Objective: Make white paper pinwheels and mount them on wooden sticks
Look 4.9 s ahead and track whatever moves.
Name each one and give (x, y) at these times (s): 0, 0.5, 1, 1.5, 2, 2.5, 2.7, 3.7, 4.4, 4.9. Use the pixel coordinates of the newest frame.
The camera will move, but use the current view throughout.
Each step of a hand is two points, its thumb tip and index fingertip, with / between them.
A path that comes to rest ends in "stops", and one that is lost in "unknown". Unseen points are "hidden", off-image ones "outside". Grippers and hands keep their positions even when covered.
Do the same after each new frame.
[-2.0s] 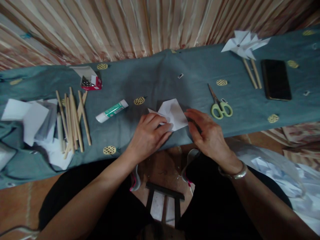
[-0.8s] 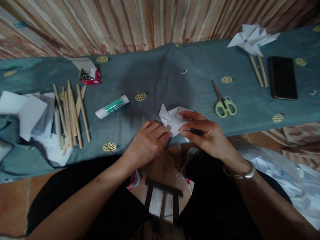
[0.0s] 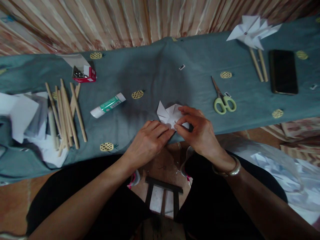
white paper pinwheel: (171, 122) (171, 122) (171, 122) (171, 122) (170, 118) (170, 115) (168, 114) (169, 122) stops
left hand: (170, 137)/(174, 132) (169, 138)/(173, 134) (170, 137)/(173, 134) (170, 138)/(173, 134) (170, 136)/(171, 134) (159, 125)/(162, 122) (153, 120)/(159, 116) (167, 136)/(166, 136) (168, 139)/(168, 138) (170, 141)/(173, 137)
right hand: (178, 125)/(177, 128) (178, 125)/(176, 125) (178, 125)/(175, 125) (177, 125)/(171, 124) (176, 131)/(164, 125) (195, 119)/(185, 108) (192, 121)/(182, 112) (188, 135)/(180, 131) (180, 131)/(178, 131) (177, 128)/(176, 129)

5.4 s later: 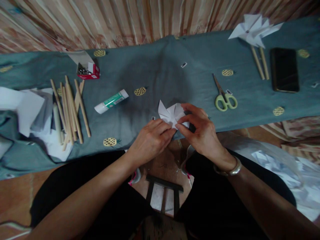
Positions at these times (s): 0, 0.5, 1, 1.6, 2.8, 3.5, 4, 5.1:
white paper pinwheel: (172, 120) (172, 120) (172, 119) (171, 120) (171, 116) (172, 117) (172, 115) (184, 104)
left hand: (174, 136)/(174, 133) (173, 135)/(175, 132) (174, 135)/(174, 133) (174, 135)/(175, 132) (171, 133)/(174, 130) (172, 133)/(174, 129) (168, 128)/(171, 121) (204, 114)/(173, 84)
right hand: (179, 124)/(178, 125) (178, 125)/(177, 126) (177, 124)/(176, 126) (178, 125)/(173, 123) (183, 126)/(172, 119) (187, 125)/(177, 111) (177, 118)/(186, 99) (208, 109)/(219, 69)

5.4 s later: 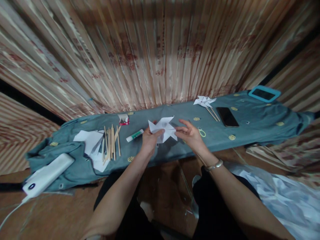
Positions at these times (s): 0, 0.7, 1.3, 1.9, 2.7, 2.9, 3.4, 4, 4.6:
white paper pinwheel: (163, 129) (154, 131) (144, 127) (105, 116) (110, 116) (112, 116) (112, 117) (111, 116) (110, 115)
left hand: (166, 130)/(159, 123) (155, 131)/(151, 125) (144, 127)/(141, 123) (110, 115)/(107, 117) unknown
right hand: (174, 133)/(178, 121) (155, 129)/(160, 123) (156, 122)/(156, 122) (124, 120)/(122, 121) (121, 123)/(120, 119) (121, 122)/(121, 120) (119, 122)/(120, 120) (124, 122)/(124, 121) (155, 128)/(155, 129)

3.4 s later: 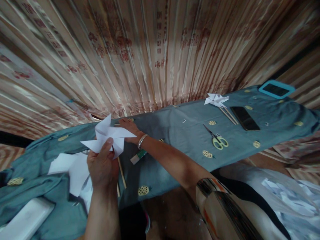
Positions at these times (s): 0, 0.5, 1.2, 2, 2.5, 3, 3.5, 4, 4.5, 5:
white paper pinwheel: (110, 137) (108, 137) (106, 136) (104, 135) (104, 135) (103, 134) (147, 136) (165, 137) (168, 138) (169, 139)
right hand: (116, 135)/(117, 131) (123, 134)/(123, 132) (171, 144)/(171, 144) (121, 133)/(119, 131) (117, 132)/(118, 131) (120, 128)/(119, 130) (183, 140)/(183, 143) (186, 145)/(183, 146) (186, 147)/(184, 148) (188, 149)/(185, 150)

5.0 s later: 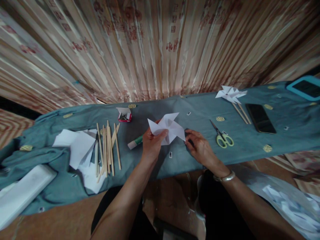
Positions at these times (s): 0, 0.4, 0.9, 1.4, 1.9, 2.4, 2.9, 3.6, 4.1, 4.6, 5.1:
white paper pinwheel: (167, 129) (169, 130) (175, 132) (175, 134) (175, 134) (175, 134) (177, 135) stops
small metal thumbtack: (186, 139) (191, 135) (179, 138) stops
left hand: (169, 130)/(165, 126) (170, 131)/(166, 124) (177, 136)/(173, 126) (178, 137)/(174, 127) (177, 137)/(175, 127) (181, 140)/(177, 127) (179, 139)/(174, 126) (181, 139)/(177, 139) (181, 139)/(177, 137) stops
right hand: (187, 142)/(184, 143) (192, 136)/(191, 137) (182, 140)/(180, 142) (183, 139)/(182, 141) (182, 139)/(181, 140) (182, 139)/(182, 139) (181, 138)/(191, 121) (182, 139)/(185, 123) (181, 139)/(186, 124) (181, 139)/(185, 124) (181, 138)/(183, 125)

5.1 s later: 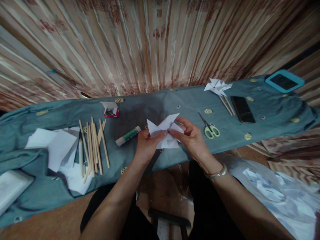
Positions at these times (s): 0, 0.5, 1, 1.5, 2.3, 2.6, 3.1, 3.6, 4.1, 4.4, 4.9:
small metal thumbtack: (168, 131) (166, 130) (167, 131) (168, 133) (181, 130) (183, 129) (171, 138) (170, 132) stops
left hand: (169, 132)/(164, 131) (167, 131)/(163, 129) (168, 132)/(165, 131) (166, 132)/(165, 136) (165, 130)/(164, 132) (163, 127)/(160, 127) (165, 128)/(162, 128) (167, 129)/(165, 131) stops
right hand: (170, 131)/(172, 119) (174, 131)/(174, 127) (169, 134)/(169, 132) (170, 134)/(171, 136) (183, 132)/(183, 134) (185, 130)/(183, 130) (175, 141)/(171, 138) (173, 135)/(171, 134) stops

